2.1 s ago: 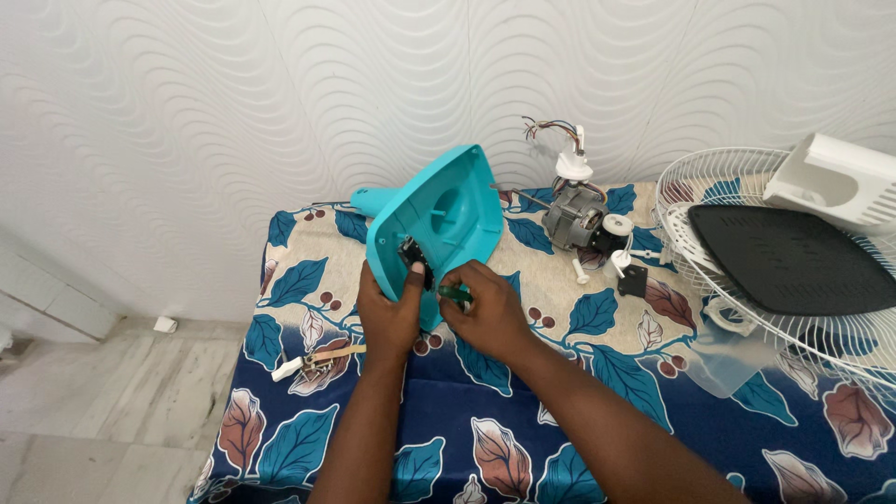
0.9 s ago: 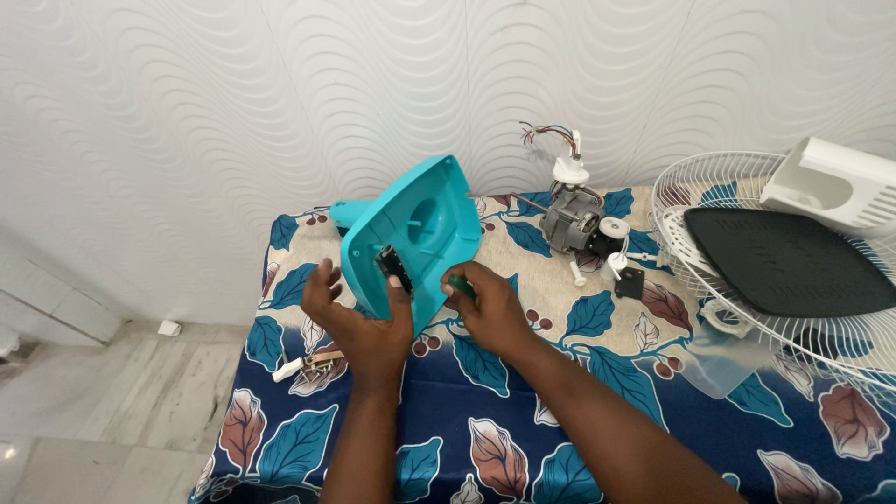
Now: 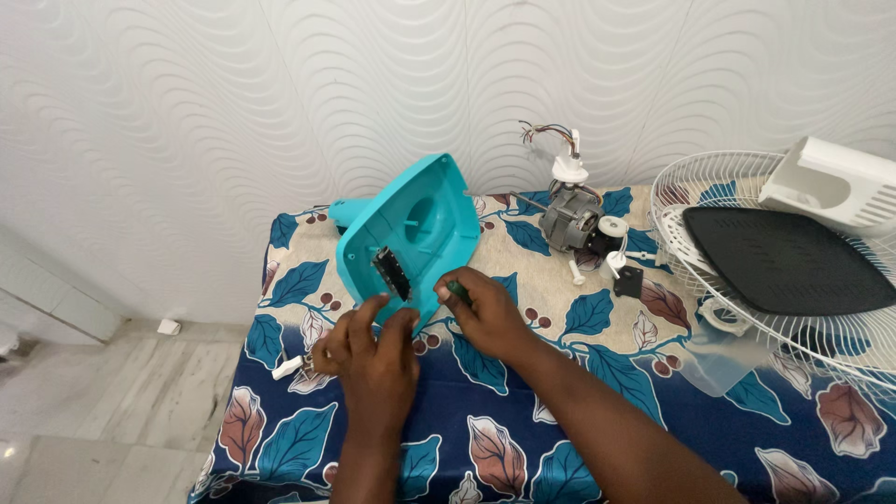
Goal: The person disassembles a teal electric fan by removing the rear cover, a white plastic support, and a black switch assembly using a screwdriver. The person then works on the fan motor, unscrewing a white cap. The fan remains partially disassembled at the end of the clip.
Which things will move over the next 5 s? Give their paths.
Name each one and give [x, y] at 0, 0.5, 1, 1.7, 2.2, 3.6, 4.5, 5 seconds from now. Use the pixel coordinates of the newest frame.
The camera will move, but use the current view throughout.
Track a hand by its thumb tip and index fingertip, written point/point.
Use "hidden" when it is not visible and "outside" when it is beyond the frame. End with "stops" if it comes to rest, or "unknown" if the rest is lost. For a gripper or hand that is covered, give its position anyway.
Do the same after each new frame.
green-handled screwdriver: [458, 291] [456, 291] [457, 290] [452, 281] [453, 271] [429, 294] stops
left hand: [410, 327]/[412, 318] [343, 339]/[338, 337] [330, 356]/[321, 359] [357, 310]/[352, 301] [321, 249]/[369, 239] [372, 261]/[378, 263] [373, 268]/[374, 276] [377, 268]/[378, 271]
right hand: [439, 292]/[441, 288] [439, 291]/[441, 288] [438, 292]/[440, 288] [436, 286]/[446, 297] [439, 279]/[452, 297] [407, 305]/[413, 265] stops

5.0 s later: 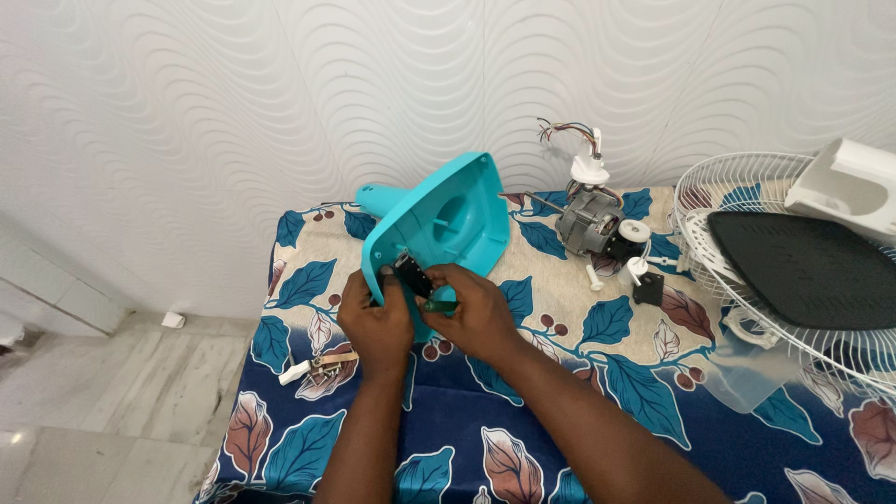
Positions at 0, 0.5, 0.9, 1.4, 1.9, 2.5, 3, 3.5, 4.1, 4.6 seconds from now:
teal fan base with stand: [433, 235] [435, 235] [435, 235] [433, 235] [435, 234] [434, 234] [433, 235] [433, 235] [416, 239] [405, 238]
green-handled screwdriver: [441, 305] [444, 302] [448, 298] [446, 300] [447, 299] [446, 299] [454, 297] [447, 304] [465, 294] [484, 278]
black switch assembly with white buttons: [413, 276] [411, 277] [418, 274] [416, 272] [418, 272] [417, 274] [421, 270] [416, 279] [431, 266] [454, 250]
left hand: [388, 272]/[389, 275] [390, 272]/[387, 269] [392, 272]/[388, 267] [391, 269]/[389, 266] [393, 271]/[386, 263] [392, 270]/[387, 262] [390, 270]/[386, 264] [391, 270]/[388, 265] [364, 269]/[361, 261] [379, 269]/[344, 256]
right hand: [417, 307]/[425, 271] [420, 306]/[428, 276] [423, 302]/[432, 272] [420, 300]/[428, 269] [417, 298]/[431, 269] [418, 301]/[434, 273] [421, 294]/[434, 268] [416, 307]/[433, 279] [433, 289]/[444, 271] [457, 268]/[464, 258]

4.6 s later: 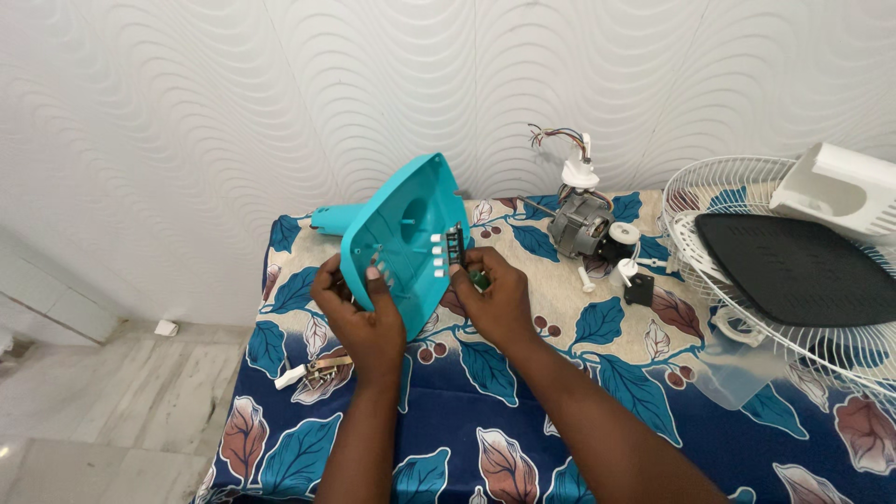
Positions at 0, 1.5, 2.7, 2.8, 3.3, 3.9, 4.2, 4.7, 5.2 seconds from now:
green-handled screwdriver: [479, 279] [514, 277] [555, 259] [553, 262] [560, 266] [560, 268] [566, 269] [565, 277] [606, 308]
black switch assembly with white buttons: [449, 251] [479, 281] [510, 275] [514, 271] [518, 273] [517, 272] [518, 274] [526, 280] [560, 301]
left hand: [374, 270]/[340, 257] [412, 282]/[391, 274] [516, 291]/[509, 265] [511, 288]/[507, 262] [515, 292]/[512, 260] [517, 292]/[506, 249] [517, 295]/[508, 259] [524, 300]/[511, 262] [549, 321]/[550, 282]
right hand: [452, 269]/[459, 259] [489, 287]/[497, 287] [522, 270]/[524, 261] [519, 280]/[522, 257] [524, 294]/[523, 262] [525, 296]/[528, 255] [528, 295]/[531, 264] [533, 303]/[541, 262] [568, 328]/[582, 285]

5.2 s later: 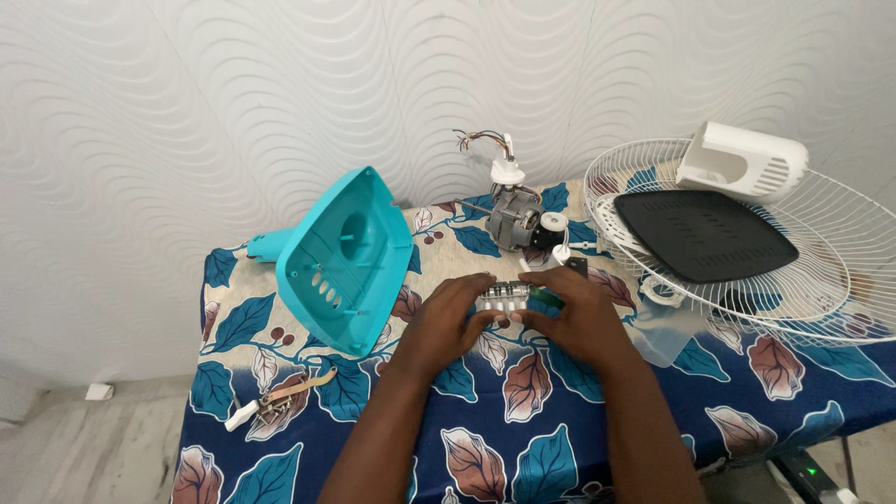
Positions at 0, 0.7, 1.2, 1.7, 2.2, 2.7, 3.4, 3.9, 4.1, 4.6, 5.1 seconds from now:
teal fan base with stand: [340, 256] [340, 256] [340, 256] [340, 256] [340, 256] [340, 256] [345, 248] [352, 244] [353, 224] [326, 243] [345, 252]
green-handled screwdriver: [546, 297] [584, 290] [589, 290] [578, 277] [460, 254] [451, 255] [445, 264] [446, 267] [450, 264] stops
black switch assembly with white buttons: [504, 297] [548, 273] [557, 284] [558, 271] [571, 282] stops
left hand: [496, 317]/[492, 280] [498, 309]/[489, 284] [493, 303]/[487, 287] [474, 287]/[472, 275] [440, 274]/[440, 258] [428, 282]/[430, 259] [329, 277]/[305, 271] [329, 278]/[305, 266] [348, 297]/[338, 259] [364, 295]/[367, 257] [424, 318]/[384, 270]
right hand: [514, 321]/[522, 278] [552, 292]/[581, 292] [568, 289]/[588, 293] [560, 274]/[572, 270] [444, 254]/[453, 265] [441, 264]/[449, 271] [439, 269]/[445, 272] [439, 273]/[448, 278] [439, 270]/[447, 272] stops

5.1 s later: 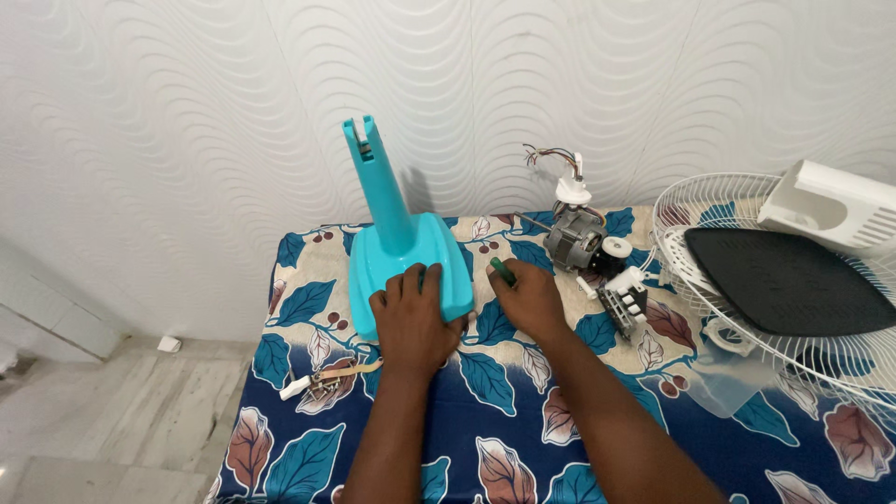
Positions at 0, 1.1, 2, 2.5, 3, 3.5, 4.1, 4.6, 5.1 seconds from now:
teal fan base with stand: [400, 246] [398, 251] [398, 251] [398, 251] [396, 248] [420, 224] [400, 227] [405, 223] [420, 219]
left hand: [466, 321]/[435, 269] [466, 303]/[433, 273] [474, 310]/[416, 268] [459, 300]/[411, 272] [436, 287]/[358, 271] [419, 273]/[402, 262] [395, 272]/[345, 263] [398, 275]/[372, 254] [419, 268]/[350, 255]

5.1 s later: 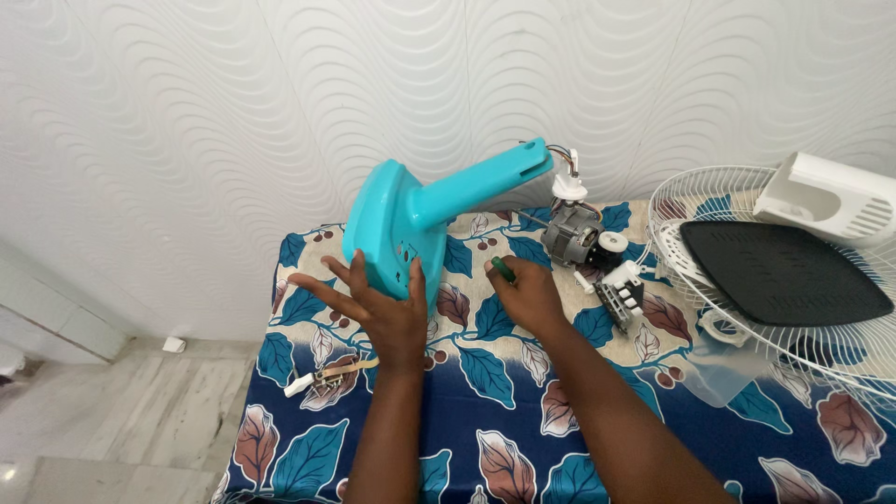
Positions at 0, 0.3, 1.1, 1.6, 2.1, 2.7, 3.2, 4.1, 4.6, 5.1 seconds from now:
teal fan base with stand: [417, 213] [447, 216] [364, 224] [348, 228] stops
green-handled screwdriver: [503, 269] [503, 268] [503, 269] [504, 269] [508, 264] [544, 248] [576, 244] [586, 233] [568, 246] [563, 246]
grey fan motor with wires: [573, 234] [573, 234] [573, 234] [573, 234] [573, 234] [573, 234] [573, 227] [569, 228] [567, 231] [549, 229]
left hand: [417, 261]/[348, 249] [432, 267]/[392, 252] [355, 267]/[317, 255] [327, 272]/[279, 269] [338, 271]/[275, 279] [489, 268]/[484, 254] [476, 269]/[478, 265] stops
right hand: [485, 266]/[498, 286] [486, 267]/[498, 284] [485, 266]/[497, 283] [487, 266]/[499, 282] [492, 259]/[502, 273] [533, 237]/[540, 229] [559, 241]/[590, 236] [573, 242]/[604, 218] [560, 246]/[588, 227] [552, 242]/[568, 223]

